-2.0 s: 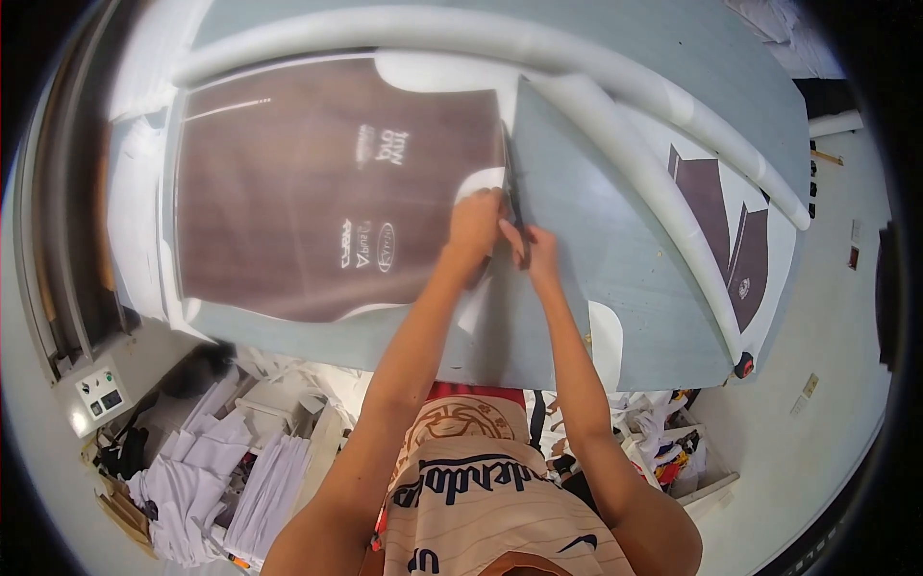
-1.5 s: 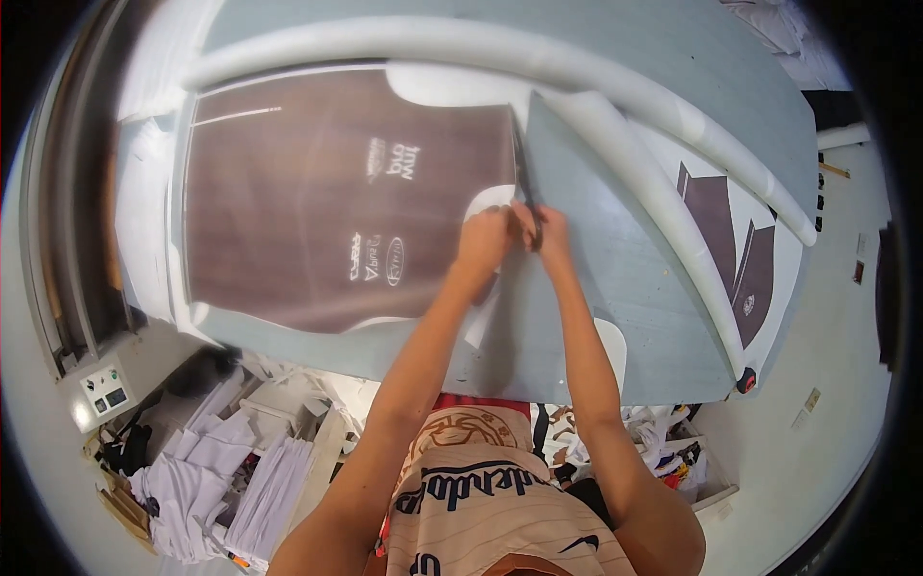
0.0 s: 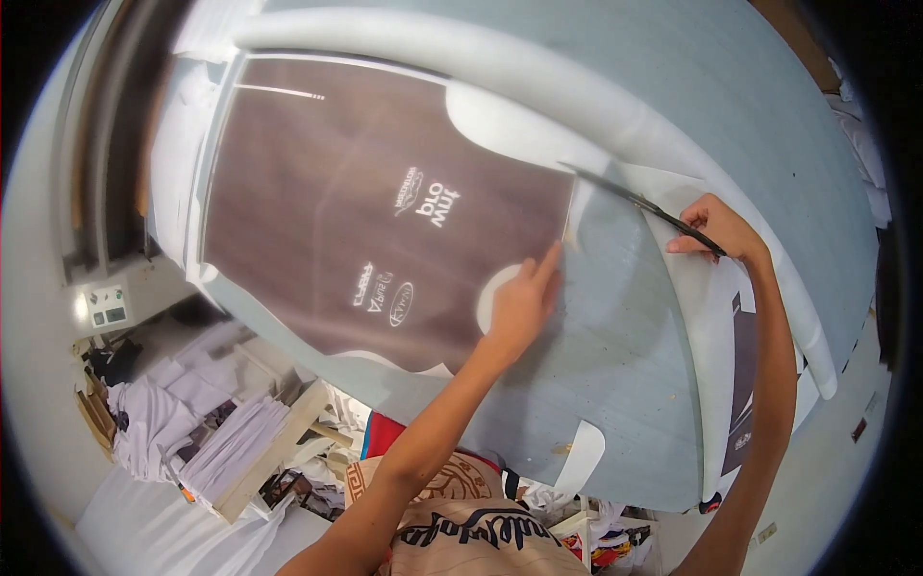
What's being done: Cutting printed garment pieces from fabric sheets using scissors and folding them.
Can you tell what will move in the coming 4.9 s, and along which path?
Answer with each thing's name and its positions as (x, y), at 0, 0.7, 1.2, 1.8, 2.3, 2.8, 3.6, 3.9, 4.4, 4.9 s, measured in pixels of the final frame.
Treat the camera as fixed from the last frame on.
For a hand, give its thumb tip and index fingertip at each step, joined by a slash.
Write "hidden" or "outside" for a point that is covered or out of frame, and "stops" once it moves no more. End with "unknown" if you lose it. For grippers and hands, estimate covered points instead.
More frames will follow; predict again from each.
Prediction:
large black scissors: (652, 209) (647, 193) (634, 190) (609, 195) (582, 204) (544, 200) (488, 225) (458, 181) (458, 179) (468, 185)
brown printed jersey body panel: (372, 209) (369, 205) (367, 202) (347, 207) (344, 208) (321, 208) (313, 202) (306, 199) stops
long rolled white sheet with printed pieces: (591, 98) (591, 98) (591, 98) (591, 98) (591, 98) (591, 98) (591, 98) (591, 98) (591, 98) (563, 88)
left hand: (554, 279)/(554, 245) (544, 290)/(549, 260) (546, 296)/(550, 264) (557, 271)/(533, 260) (526, 218)/(512, 233) (504, 227)/(491, 236) (450, 237)/(446, 236) (427, 238)/(424, 243) (423, 238)/(420, 245) (445, 69)/(444, 28)
right hand: (670, 251)/(701, 249) (668, 233)/(702, 227) (659, 232)/(693, 226) (630, 237)/(672, 234) (588, 239)/(627, 248) (545, 235)/(573, 248) (463, 215)/(479, 241) (448, 200)/(466, 230) (445, 196)/(462, 228) (455, 211)/(469, 237)

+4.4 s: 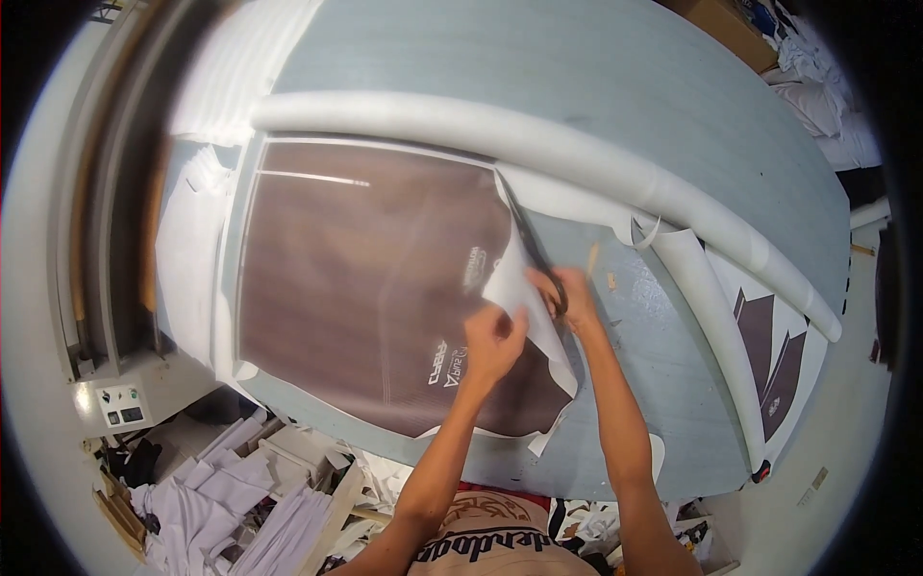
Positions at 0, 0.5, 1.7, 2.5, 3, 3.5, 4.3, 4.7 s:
large black scissors: (535, 253) (542, 257) (574, 208) (566, 187) (554, 180) (523, 173) (433, 158) (376, 151)
brown printed jersey body panel: (382, 285) (387, 282) (385, 254) (382, 233) (379, 226) (360, 210) (278, 225) (242, 221)
long rolled white sheet with printed pieces: (570, 154) (567, 150) (526, 95) stops
left hand: (520, 308)/(514, 314) (511, 157)/(504, 119) (539, 232)/(516, 241) (533, 238)/(526, 247) (540, 235)/(530, 246) (526, 211)/(498, 235) (426, 202)/(413, 215) (393, 205)/(384, 220)
right hand: (529, 270)/(543, 294) (536, 280)/(549, 301) (596, 232)/(618, 236) (583, 217)/(608, 208) (567, 206)/(597, 194) (536, 197)/(562, 190) (440, 180)/(466, 175) (383, 170)/(413, 162)

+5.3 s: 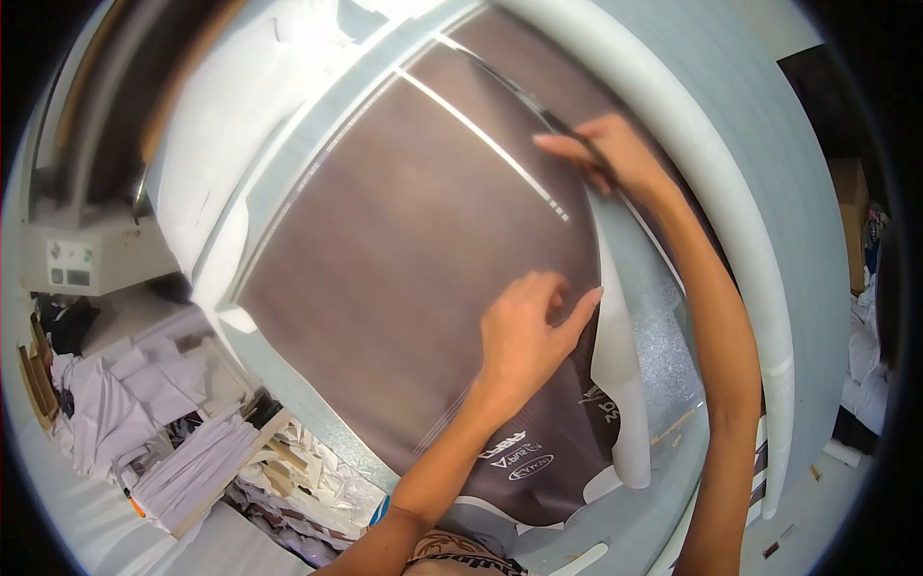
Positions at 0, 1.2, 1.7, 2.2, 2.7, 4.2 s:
large black scissors: (551, 121) (583, 572) outside outside outside (569, 525)
brown printed jersey body panel: (440, 288) outside outside outside outside outside
left hand: (590, 295)/(563, 291) (564, 520)/(569, 491) (525, 549)/(548, 538) outside outside (494, 528)/(498, 530)
right hand: (539, 144)/(588, 169) outside outside outside outside (538, 518)/(539, 517)

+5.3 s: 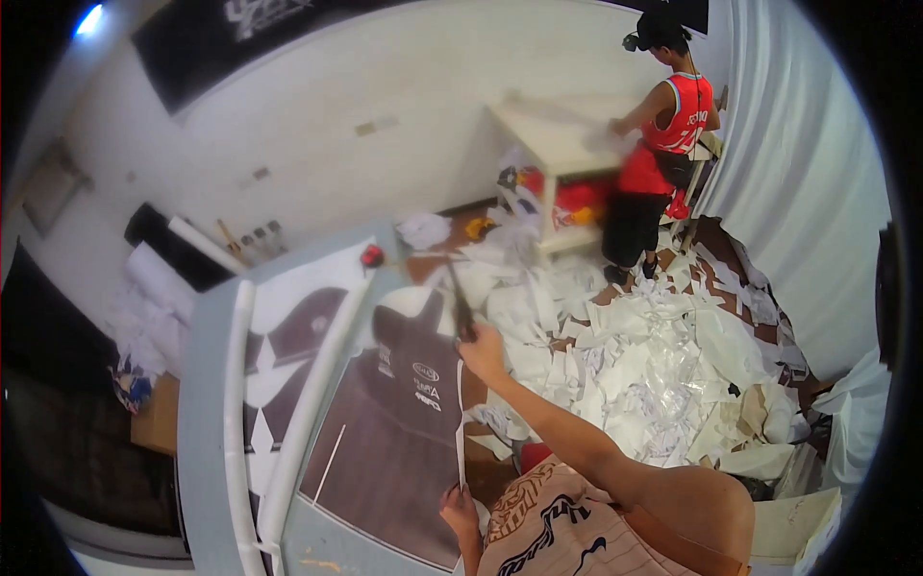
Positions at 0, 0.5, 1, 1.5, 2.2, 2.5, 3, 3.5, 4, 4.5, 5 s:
large black scissors: (461, 310) (518, 108) (560, 20) (614, 89) (579, 102) (546, 55) (518, 41) (507, 103) (447, 264) (396, 342) (399, 350)
brown printed jersey body panel: (397, 425) (461, 169) (483, 63) (538, 46) (555, 41) (569, 14) (560, 23) (551, 30) hidden hidden hidden
left hand: (466, 486)/(461, 486) (472, 270)/(467, 267) (470, 101)/(467, 95) (517, 56)/(518, 55) (534, 40)/(536, 39) (524, 21)/(525, 22) (524, 56)/(533, 50) (538, 76)/(545, 68) (519, 266)/(543, 283) (458, 494)/(467, 523) (271, 512)/(266, 525)
right hand: (459, 341)/(466, 338) (513, 131)/(516, 133) (555, 30)/(554, 31) (602, 87)/(604, 91) (563, 99)/(562, 103) (529, 51)/(532, 55) (489, 38)/(496, 44) (481, 99)/(483, 105) (439, 228)/(416, 242) (403, 316)/(396, 327) (439, 320)/(430, 311)

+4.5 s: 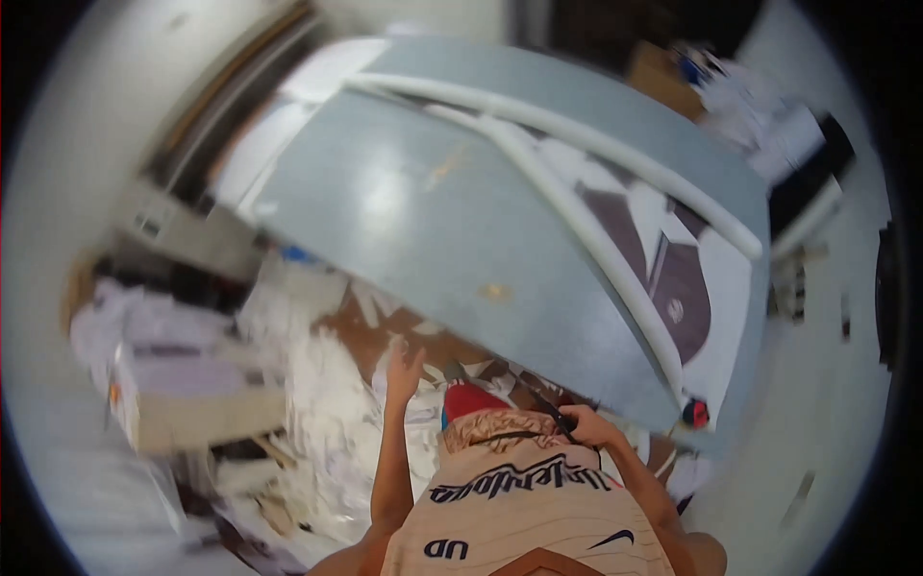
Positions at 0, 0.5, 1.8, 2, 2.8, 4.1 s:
large black scissors: (548, 409) (538, 407) (512, 144) (509, 136) (559, 180) (440, 340)
long rolled white sheet with printed pieces: (555, 127) (555, 127) (555, 127) (555, 127) (513, 94) (462, 95)
left hand: (422, 352)/(403, 337) (499, 217)/(494, 202) (458, 124)/(452, 120) (464, 128)/(457, 115) (488, 114)/(486, 107) (423, 274)/(412, 248)
right hand: (557, 430)/(557, 418) (524, 450)/(536, 451) (500, 159)/(511, 164) (498, 147)/(509, 152) (533, 185)/(534, 194) (428, 349)/(422, 359)

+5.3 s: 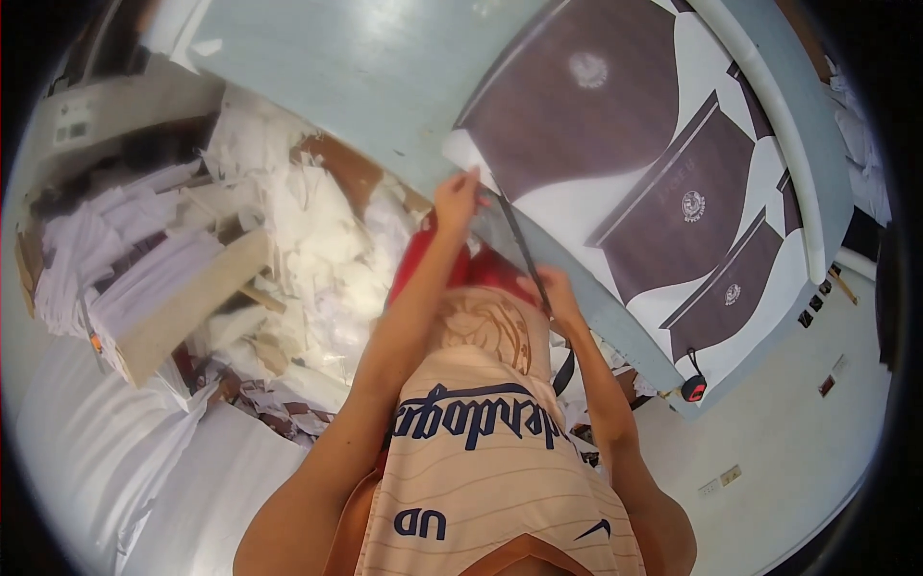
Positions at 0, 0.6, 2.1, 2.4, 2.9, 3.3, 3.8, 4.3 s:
large black scissors: (525, 252) (533, 251) (545, 175) (546, 158) (544, 164) (532, 163) (569, 209) (589, 314)
triangular white offcut: (466, 153) (472, 153) (464, 150) (465, 147) (467, 145) (465, 149) (423, 173) (543, 135)
left hand: (476, 168)/(482, 182) (481, 166)/(488, 180) (477, 166)/(482, 185) (479, 169)/(483, 189) (483, 168)/(488, 186) (482, 168)/(488, 186) (430, 170)/(481, 172) (521, 152)/(512, 144)
right hand: (518, 279)/(530, 290) (526, 276)/(537, 287) (553, 204)/(571, 208) (567, 189)/(591, 183) (565, 195)/(578, 190) (543, 191)/(566, 188) (563, 247)/(581, 256) (570, 339)/(571, 354)

